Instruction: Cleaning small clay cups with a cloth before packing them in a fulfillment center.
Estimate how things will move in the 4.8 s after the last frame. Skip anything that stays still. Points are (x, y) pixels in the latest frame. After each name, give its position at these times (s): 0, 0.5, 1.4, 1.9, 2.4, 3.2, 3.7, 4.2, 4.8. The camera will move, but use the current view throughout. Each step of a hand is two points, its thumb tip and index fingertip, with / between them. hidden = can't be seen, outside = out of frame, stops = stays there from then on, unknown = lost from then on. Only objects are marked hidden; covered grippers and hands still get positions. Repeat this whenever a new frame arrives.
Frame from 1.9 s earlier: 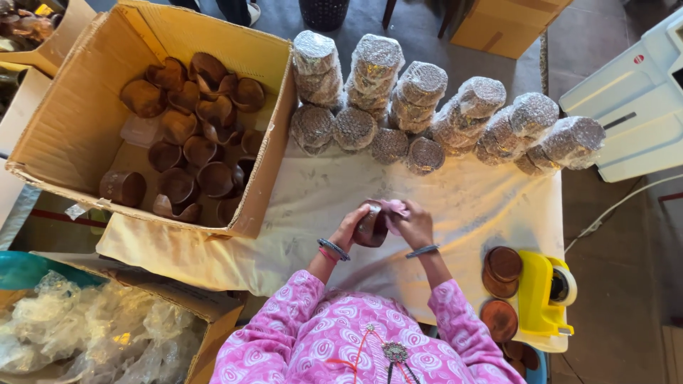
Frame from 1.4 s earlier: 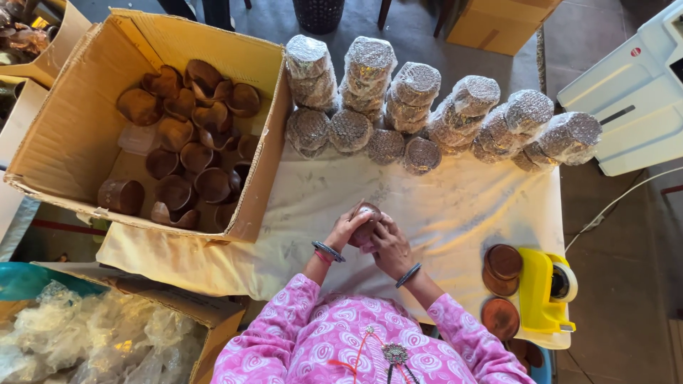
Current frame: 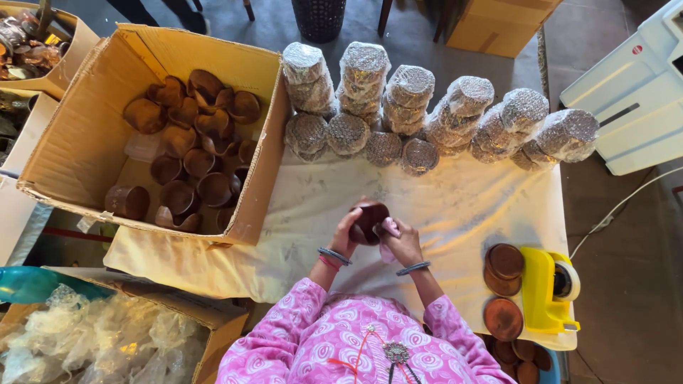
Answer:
brown clay cup with a wavy rim: (369, 224) (364, 223) (357, 219) (374, 240) (367, 228) (371, 220) (377, 219) (372, 210) (386, 213)
pink cleaning cloth: (388, 235) (369, 219) (390, 240) (390, 218) (393, 228) (390, 244) (409, 227) (388, 243) (385, 244)
left hand: (357, 210)/(367, 198) (359, 212)/(364, 196) (340, 201)/(355, 194) (370, 217)/(386, 220) (361, 208)/(373, 212) (350, 209)/(359, 195) (372, 211)/(363, 198) (363, 210)/(353, 199) (382, 216)/(366, 197)
right hand: (380, 232)/(388, 228) (370, 227)/(371, 212) (393, 237)/(388, 227) (392, 224)/(386, 207) (391, 235)/(391, 219) (389, 232)/(390, 230) (409, 218)/(411, 211) (388, 254)/(386, 234) (384, 248)/(385, 231)

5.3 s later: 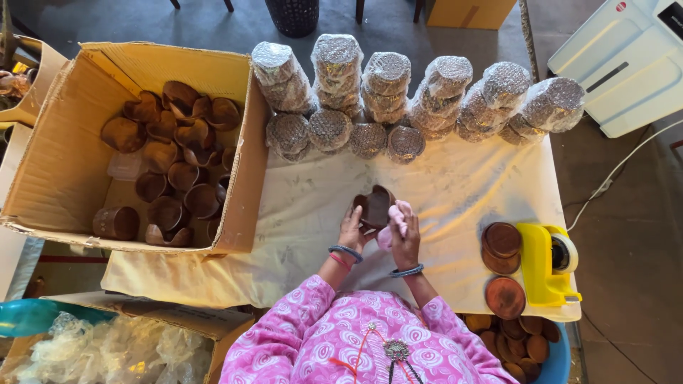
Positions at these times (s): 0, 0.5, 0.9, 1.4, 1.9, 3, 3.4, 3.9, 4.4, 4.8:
brown clay cup with a wavy rim: (375, 208) (376, 230) (376, 214) (371, 218) (373, 219) (371, 207) (373, 215) (370, 214) (368, 214) (368, 220)
pink cleaning cloth: (393, 225) (402, 244) (385, 246) (385, 217) (394, 240) (378, 254) (386, 211) (378, 211) (373, 222) (375, 217)
left hand: (359, 206)/(361, 198) (364, 203)/(374, 199) (376, 223)/(355, 196) (379, 221)/(361, 194) (363, 206)/(358, 196) (368, 196)/(361, 183) (375, 201)/(368, 190) (377, 201)/(375, 190) (362, 201)/(370, 196) (360, 199)/(376, 198)
right hand: (392, 218)/(400, 203) (396, 218)/(390, 217) (388, 225)/(384, 220) (392, 222)/(382, 209) (396, 237)/(392, 234) (379, 241)/(376, 238) (388, 204)/(395, 199) (373, 223)/(374, 204) (379, 210)/(378, 206) (375, 218)/(378, 205)

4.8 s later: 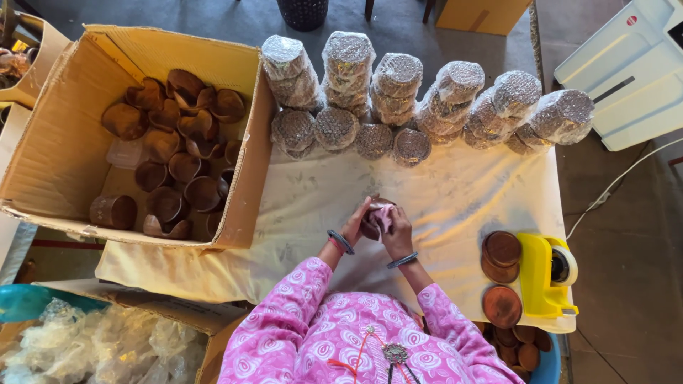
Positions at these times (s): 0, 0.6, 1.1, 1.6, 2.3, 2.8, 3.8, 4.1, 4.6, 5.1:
brown clay cup with a wavy rim: (375, 220) (374, 220) (371, 218) (374, 227) (366, 216) (375, 222) (376, 212) (374, 211) (389, 215) (385, 200)
pink cleaning cloth: (382, 218) (384, 215) (374, 228) (389, 205) (392, 221) (389, 234) (405, 231) (390, 236) (403, 237) (407, 240)
left hand: (368, 198)/(384, 198) (362, 198)/(379, 193) (365, 196)/(379, 202) (378, 206)/(387, 208) (359, 196)/(371, 199) (378, 213)/(376, 195) (351, 196)/(365, 191) (356, 198)/(368, 197) (376, 207)/(368, 195) (384, 210)/(387, 207)
right hand: (382, 218)/(386, 206) (386, 223)/(381, 207) (368, 235)/(368, 221) (388, 215)/(385, 198) (390, 227)/(393, 205) (383, 237)/(376, 226) (407, 233)/(409, 209) (386, 238)/(397, 214) (395, 230)/(398, 225) (409, 234)/(414, 227)

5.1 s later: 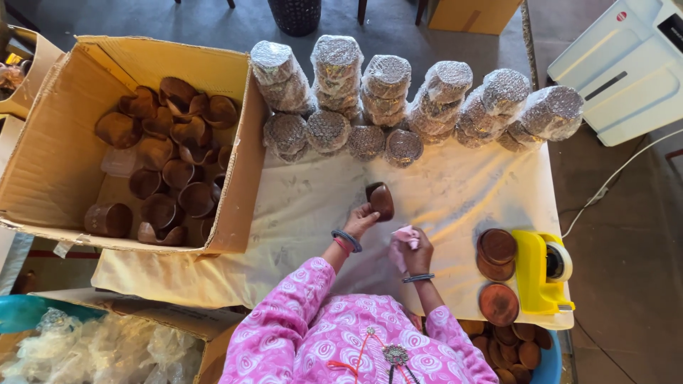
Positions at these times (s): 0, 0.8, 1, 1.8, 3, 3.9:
brown clay cup with a wavy rim: (380, 202) (372, 201) (365, 212) (359, 217) (365, 220) (378, 216)
pink cleaning cloth: (402, 241) (378, 206) (381, 216) (364, 206) (358, 201) (404, 210)
left hand: (379, 212)/(382, 209) (369, 220)/(373, 216) (365, 232)/(369, 225) (364, 235)/(365, 232) (364, 237)/(372, 233) (379, 237)/(382, 225)
right hand: (404, 235)/(409, 228) (380, 207)/(380, 189) (378, 207)/(378, 208) (364, 204)/(363, 194) (359, 201)/(360, 196) (404, 203)/(400, 200)

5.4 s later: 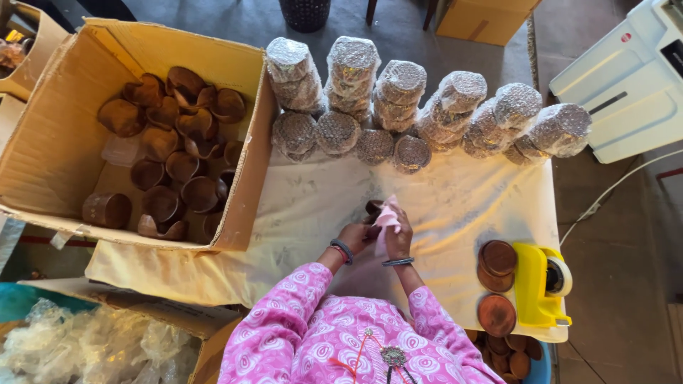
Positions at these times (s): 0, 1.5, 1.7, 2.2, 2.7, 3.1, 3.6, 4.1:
brown clay cup with a wavy rim: (375, 215) (378, 239) (379, 215) (360, 223) (359, 220) (367, 216) (393, 217) hidden
pink cleaning cloth: (386, 220) (400, 226) (394, 220) (360, 203) (360, 187) (387, 212) (419, 216) (389, 220)
left hand: (378, 235)/(376, 233) (383, 238)/(390, 232) (387, 241)/(392, 234) (367, 235)/(374, 223) (363, 239)/(368, 232) (367, 234)/(370, 228) (376, 223)/(381, 222) (353, 230)/(352, 223)
right hand: (389, 216)/(388, 205) (395, 222)/(390, 220) (400, 220)/(397, 204) (367, 207)/(364, 189) (357, 190)/(357, 195) (380, 207)/(383, 210) (428, 196)/(419, 204) (379, 235)/(392, 206)

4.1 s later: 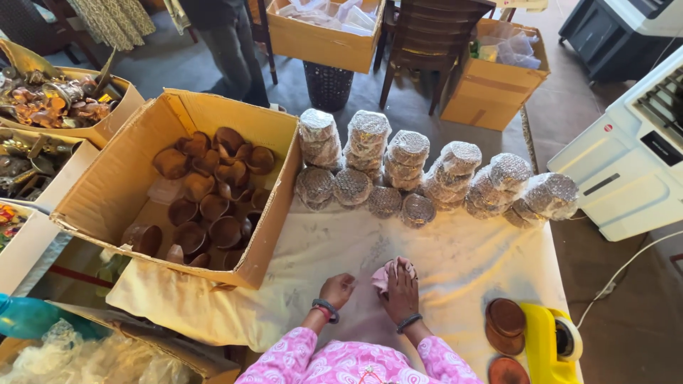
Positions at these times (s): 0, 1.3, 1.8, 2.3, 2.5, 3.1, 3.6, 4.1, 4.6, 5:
brown clay cup with a wavy rim: hidden (365, 283) (374, 272) (382, 260) (376, 259) (371, 276) stops
pink cleaning cloth: (388, 274) (371, 273) (376, 251) (381, 281) (377, 269) (378, 268) (384, 271) (374, 273) (385, 266) (383, 273)
left hand: (355, 285)/(353, 279) (359, 257)/(379, 261) (364, 257)/(378, 248) (375, 263)/(370, 243) (363, 253)/(384, 254) (364, 249)/(383, 255) (364, 250)/(385, 258) (362, 248)/(382, 256) stops
right hand: (379, 290)/(392, 261) (377, 286)/(377, 267) (382, 264)/(384, 253) (388, 262)/(386, 253) (373, 278)/(381, 255) (383, 284)/(375, 266) (382, 281)/(380, 265) (381, 283)/(377, 266) (388, 282)/(384, 261) (377, 282)/(380, 265)

